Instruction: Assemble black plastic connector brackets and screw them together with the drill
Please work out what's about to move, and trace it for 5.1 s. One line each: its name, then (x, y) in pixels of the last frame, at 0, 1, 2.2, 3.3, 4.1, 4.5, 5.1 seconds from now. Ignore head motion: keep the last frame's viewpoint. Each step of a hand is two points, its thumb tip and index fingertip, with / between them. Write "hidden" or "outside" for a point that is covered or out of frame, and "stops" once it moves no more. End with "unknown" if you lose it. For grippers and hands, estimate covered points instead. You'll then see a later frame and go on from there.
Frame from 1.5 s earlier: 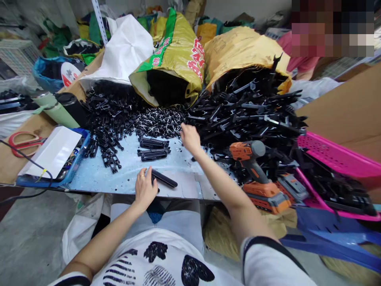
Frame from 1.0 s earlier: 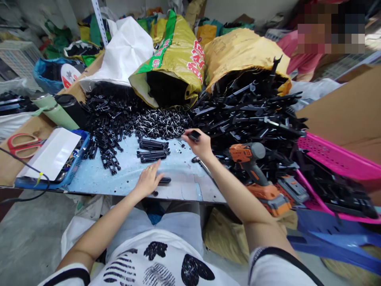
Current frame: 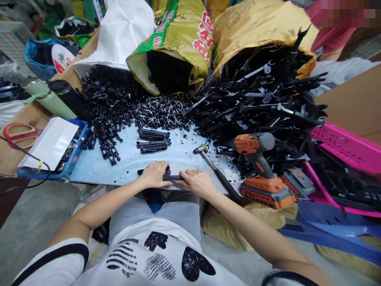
black plastic channel housing: (154, 172) (166, 165) (164, 164) (167, 166) (166, 168) (179, 214) (157, 149)
black forked plastic arm: (179, 177) (186, 170) (186, 170) (189, 169) (184, 173) (194, 216) (159, 147)
left hand: (173, 185)/(169, 168) (187, 138)/(189, 139) (153, 160)/(151, 161) (169, 174)/(170, 163) (171, 171)/(161, 168) (166, 218)/(179, 196) (155, 137)/(152, 128)
right hand: (178, 181)/(184, 178) (194, 147)/(193, 144) (171, 131)/(167, 131) (178, 168)/(175, 164) (182, 176)/(191, 172) (163, 185)/(158, 174) (160, 91)/(164, 87)

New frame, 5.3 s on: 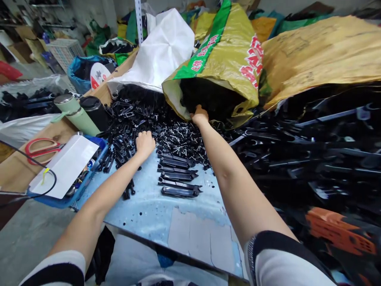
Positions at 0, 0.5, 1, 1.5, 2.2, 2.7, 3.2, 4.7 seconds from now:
black plastic channel housing: hidden (187, 128) (201, 226) (205, 247) (187, 236) (173, 224) (173, 228) (190, 220)
short black plastic link: hidden hidden (167, 209) (185, 238) hidden hidden hidden (177, 227)
black forked plastic arm: hidden hidden (235, 157) (235, 157) (237, 155) (216, 249) (209, 254) (219, 243)
left hand: (154, 139)/(152, 137) (152, 146)/(151, 142) (170, 214)/(167, 205) (185, 244)/(190, 226) (178, 231)/(191, 218) (183, 232)/(188, 221) (196, 256)/(192, 226) (164, 207)/(174, 204)
right hand: (190, 114)/(198, 112) (189, 143)/(191, 135) (194, 213)/(208, 200) (196, 248)/(190, 220) (219, 171)/(213, 158) (213, 246)/(213, 233) (206, 256)/(210, 248) (217, 226)/(218, 227)

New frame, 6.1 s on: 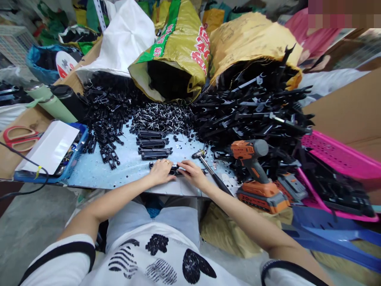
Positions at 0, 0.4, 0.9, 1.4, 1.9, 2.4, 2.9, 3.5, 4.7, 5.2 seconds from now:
small hammer with black handle: (213, 172) (213, 172) (213, 172) (213, 172) (213, 172) (213, 172) (213, 172) (212, 171) (203, 154) (203, 157)
black plastic channel housing: (166, 167) (165, 169) (165, 171) (170, 226) (151, 185) (153, 195) (179, 227) (148, 166) (145, 168) (150, 161)
black forked plastic arm: (186, 171) (187, 171) (186, 171) (192, 230) (174, 188) (178, 196) (192, 228) (150, 163) (148, 165) (153, 159)
left hand: (177, 178)/(173, 165) (176, 176)/(173, 165) (174, 178)/(172, 165) (162, 211)/(166, 217) (158, 173)/(150, 178) (160, 188)/(150, 187) (176, 243)/(185, 209) (167, 147)/(155, 138) (162, 167)/(157, 151) (161, 163)/(159, 149)
right hand: (180, 171)/(176, 164) (182, 176)/(178, 164) (183, 176)/(179, 165) (203, 227)/(195, 215) (173, 181)/(181, 183) (180, 200)/(186, 191) (183, 193)/(169, 180) (209, 170)/(215, 170) (198, 151)/(201, 156) (180, 94)/(186, 99)

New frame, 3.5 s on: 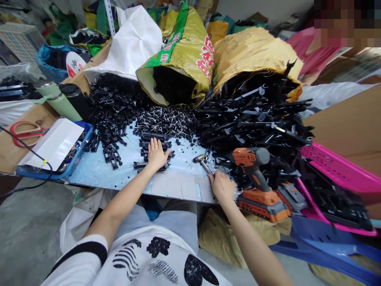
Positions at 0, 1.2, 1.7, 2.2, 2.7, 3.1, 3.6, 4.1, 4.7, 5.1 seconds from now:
small hammer with black handle: (213, 176) (204, 159) (204, 163) stops
black plastic channel housing: hidden hidden hidden (176, 119) (172, 184) (170, 190) (167, 184) (171, 182) (172, 181) (167, 187)
short black plastic link: hidden hidden hidden hidden (128, 141) (117, 164) (153, 181) (149, 177) (160, 177) (153, 177)
left hand: (170, 150)/(158, 141) (164, 170)/(160, 153) (163, 166)/(162, 152) (128, 124)/(125, 124) (128, 143)/(126, 144) (118, 168)/(116, 168) (154, 183)/(155, 175) (151, 179)/(151, 172) (160, 181)/(163, 170) (153, 180)/(153, 169)
right hand: (209, 176)/(216, 176) (200, 156)/(202, 161) (185, 100)/(191, 105) (181, 127)/(183, 126) (177, 194)/(175, 184) (127, 231)/(124, 229) (174, 187)/(170, 176) (168, 185)/(166, 172) (167, 184)/(163, 169) (167, 175)/(164, 163)

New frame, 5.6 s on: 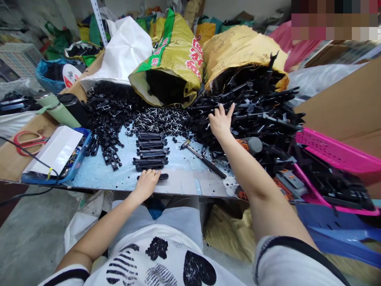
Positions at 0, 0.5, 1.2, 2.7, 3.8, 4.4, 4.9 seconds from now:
black forked plastic arm: hidden (192, 147) (194, 154) (174, 182) (179, 179) stops
left hand: (157, 178)/(162, 172) (162, 178)/(163, 171) (164, 178)/(165, 172) (168, 189)/(164, 178) (139, 168)/(139, 167) (141, 177)/(143, 177) (162, 188)/(164, 177)
right hand: (210, 118)/(209, 118) (190, 153)/(195, 150) (194, 159)/(198, 160) (174, 184)/(177, 181) (163, 129)/(160, 127) (174, 173)/(171, 174) (170, 179)/(167, 176)

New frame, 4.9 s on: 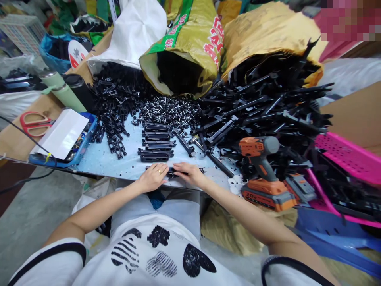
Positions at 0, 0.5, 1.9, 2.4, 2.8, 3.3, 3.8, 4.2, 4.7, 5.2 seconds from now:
orange cordless drill: (264, 169) (264, 169) (272, 159) (165, 107) (163, 111) (160, 117) (156, 131) (150, 139) (141, 146) (192, 109)
black plastic channel housing: (161, 170) (167, 206) (146, 167) stops
black forked plastic arm: (185, 172) (188, 209) (147, 165) stops
left hand: (167, 181)/(170, 170) (170, 190)/(165, 190) (171, 139)/(162, 129) (176, 143)/(164, 131) (175, 143)/(164, 131) (174, 152)/(163, 140) (173, 157)/(165, 145) (173, 157)/(166, 145) (170, 155)/(166, 146) (161, 134)/(159, 126)
right hand: (176, 173)/(173, 169) (196, 199)/(193, 195) (238, 153)/(243, 152) (158, 117)/(160, 115) unknown

